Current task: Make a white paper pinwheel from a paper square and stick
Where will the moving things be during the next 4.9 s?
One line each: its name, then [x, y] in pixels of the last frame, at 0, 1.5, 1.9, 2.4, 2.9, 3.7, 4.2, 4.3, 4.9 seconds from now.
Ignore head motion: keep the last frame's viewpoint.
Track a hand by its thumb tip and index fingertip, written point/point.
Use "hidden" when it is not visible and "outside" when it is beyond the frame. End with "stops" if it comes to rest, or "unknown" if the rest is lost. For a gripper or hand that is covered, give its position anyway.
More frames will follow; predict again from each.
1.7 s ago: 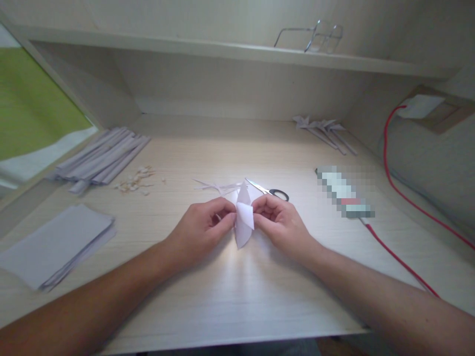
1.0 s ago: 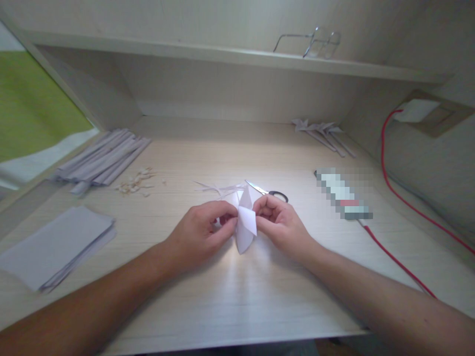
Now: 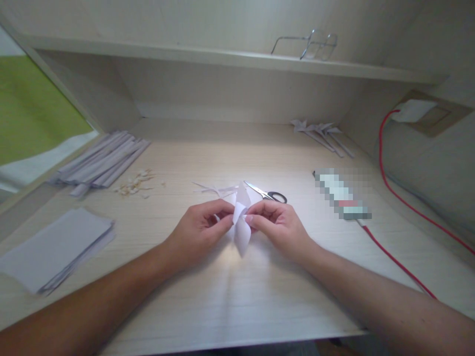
white paper pinwheel head: [242, 219] [242, 225] [243, 226] [239, 219] [238, 220] [233, 214] [234, 209] [232, 206] [180, 172]
left hand: [238, 218]/[244, 219] [238, 228]/[242, 232] [239, 229]/[237, 238] [239, 218]/[250, 215] [240, 221]/[250, 219] [238, 214]/[245, 217] [238, 214]/[235, 222] [235, 210]/[234, 219] [176, 178]/[182, 180]
right hand: [246, 219]/[245, 221] [245, 224]/[244, 230] [246, 225]/[247, 233] [248, 218]/[247, 220] [246, 219]/[242, 220] [243, 214]/[239, 215] [253, 214]/[246, 210] [259, 208]/[254, 203] [251, 219]/[247, 221]

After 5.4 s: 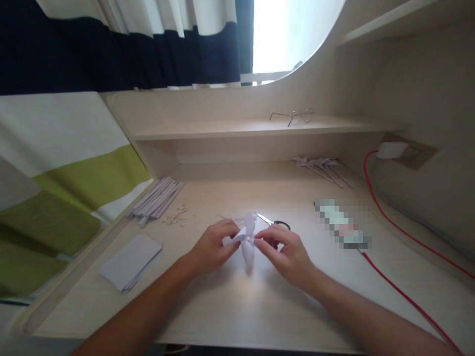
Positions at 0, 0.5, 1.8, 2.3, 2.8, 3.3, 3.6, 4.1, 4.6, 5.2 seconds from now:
white paper pinwheel head: [247, 240] [254, 249] [253, 245] [256, 237] [256, 240] [257, 244] [255, 239] [263, 231] stops
left hand: [246, 239]/[247, 243] [249, 251]/[250, 253] [244, 241]/[247, 236] [247, 240]/[249, 232] [248, 242]/[249, 236] [250, 245]/[252, 244] [248, 243]/[251, 243] [254, 251]/[261, 247] [182, 188]/[179, 185] [180, 186]/[177, 188]
right hand: [259, 241]/[257, 241] [257, 247]/[258, 255] [260, 242]/[260, 249] [263, 241]/[264, 246] [263, 244]/[264, 247] [260, 244]/[255, 246] [256, 247]/[258, 247] [261, 242]/[256, 242] [265, 237]/[261, 238] [266, 235]/[263, 236]

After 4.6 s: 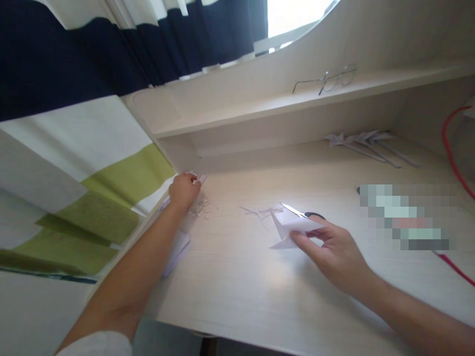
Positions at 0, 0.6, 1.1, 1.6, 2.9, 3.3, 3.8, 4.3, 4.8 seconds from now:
white paper pinwheel head: [292, 227] [292, 226] [303, 210] [311, 211] [308, 212] [296, 211] [284, 194] [251, 185] [243, 182]
rolled white paper stick: hidden [188, 185] [251, 224] [272, 237] [273, 239] [268, 242] [262, 242] [267, 235] [265, 222]
left hand: [201, 181]/[198, 179] [198, 179]/[196, 181] [264, 217]/[261, 204] [277, 238]/[275, 226] [277, 244]/[281, 223] [278, 238]/[277, 220] [277, 225]/[270, 229] [270, 218]/[263, 226] [273, 223]/[268, 227]
right hand: [293, 233]/[289, 234] [295, 230]/[290, 232] [302, 215]/[303, 214] [303, 209]/[307, 209] [302, 209]/[301, 212] [311, 205]/[307, 213] [305, 213]/[308, 224] [274, 257]/[280, 261] [279, 250]/[287, 257]

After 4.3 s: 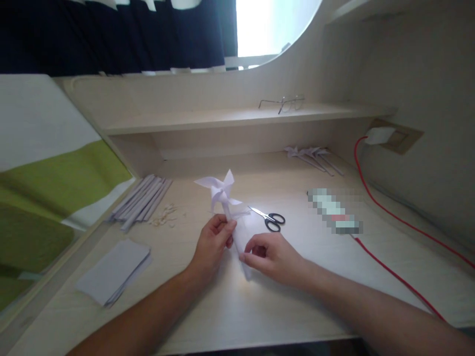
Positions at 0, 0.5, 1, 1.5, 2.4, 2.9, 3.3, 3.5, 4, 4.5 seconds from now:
white paper pinwheel head: [220, 190] [213, 187] [208, 183] [300, 144] hidden hidden hidden hidden hidden hidden
rolled white paper stick: [236, 237] [234, 225] [240, 218] [315, 164] hidden hidden hidden hidden hidden hidden
left hand: [238, 221]/[232, 228] [241, 225]/[237, 229] [243, 230]/[240, 226] [248, 235]/[246, 231] [249, 240]/[249, 233] [205, 239]/[207, 236] [142, 266]/[131, 268] [141, 265]/[133, 267] [134, 268]/[131, 267] [104, 303]/[115, 285]
right hand: [242, 257]/[247, 260] [247, 250]/[254, 256] [257, 238]/[260, 241] [318, 180]/[320, 176] unknown

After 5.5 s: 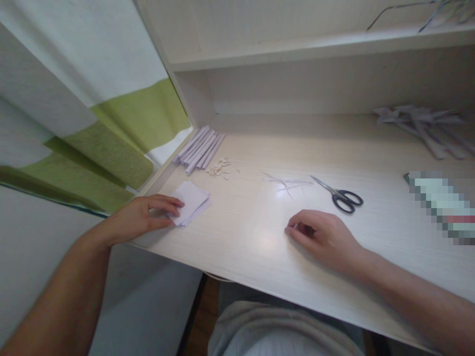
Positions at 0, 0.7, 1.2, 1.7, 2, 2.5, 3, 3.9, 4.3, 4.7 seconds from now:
white paper square: [188, 202] [187, 201] [189, 196] [262, 187] [329, 189] [313, 194] [302, 198] [318, 215] [319, 214] [316, 211]
left hand: [177, 222]/[179, 217] [179, 217]/[179, 215] [178, 201]/[179, 203] [232, 212]/[240, 205] [285, 206]/[297, 202] [291, 170]/[287, 175] [300, 179]/[294, 185] [314, 200]/[316, 206] [315, 200]/[317, 206] [316, 201]/[311, 198]
right hand: [294, 229]/[291, 234] [292, 230]/[291, 234] [293, 229]/[291, 233] [301, 220]/[300, 189] [344, 212]/[346, 196] [340, 211]/[329, 201] [330, 211]/[324, 209] [326, 203]/[327, 205] [327, 202]/[327, 204] [327, 202]/[328, 201]

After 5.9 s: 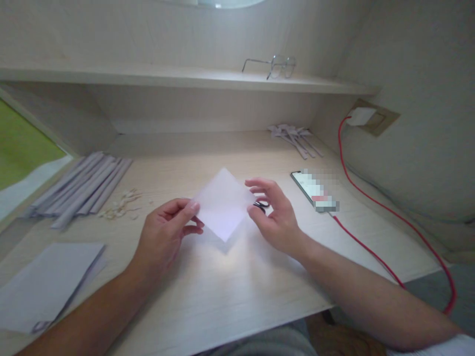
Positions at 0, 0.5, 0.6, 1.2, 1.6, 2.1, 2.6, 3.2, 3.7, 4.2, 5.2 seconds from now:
white paper square: [224, 205] [227, 201] [226, 199] [227, 212] [230, 220] [232, 220] [235, 224] [232, 223] [228, 217] [223, 225] [226, 228]
left hand: [202, 206]/[201, 210] [204, 209]/[205, 211] [205, 212]/[206, 211] [213, 222]/[215, 225] [219, 229]/[222, 232] [226, 236]/[226, 234] [222, 230]/[222, 228] [216, 223]/[215, 222] [214, 224]/[215, 223] [212, 220]/[215, 231] [221, 236]/[222, 234]
right hand: [251, 206]/[246, 185] [235, 225]/[225, 220] [235, 224]/[228, 221] [237, 217]/[236, 215] [239, 215]/[240, 214] [240, 215]/[243, 211] [236, 214]/[241, 217] [240, 225]/[233, 206] [239, 221]/[239, 220] [233, 229]/[233, 228] [236, 223]/[234, 224]

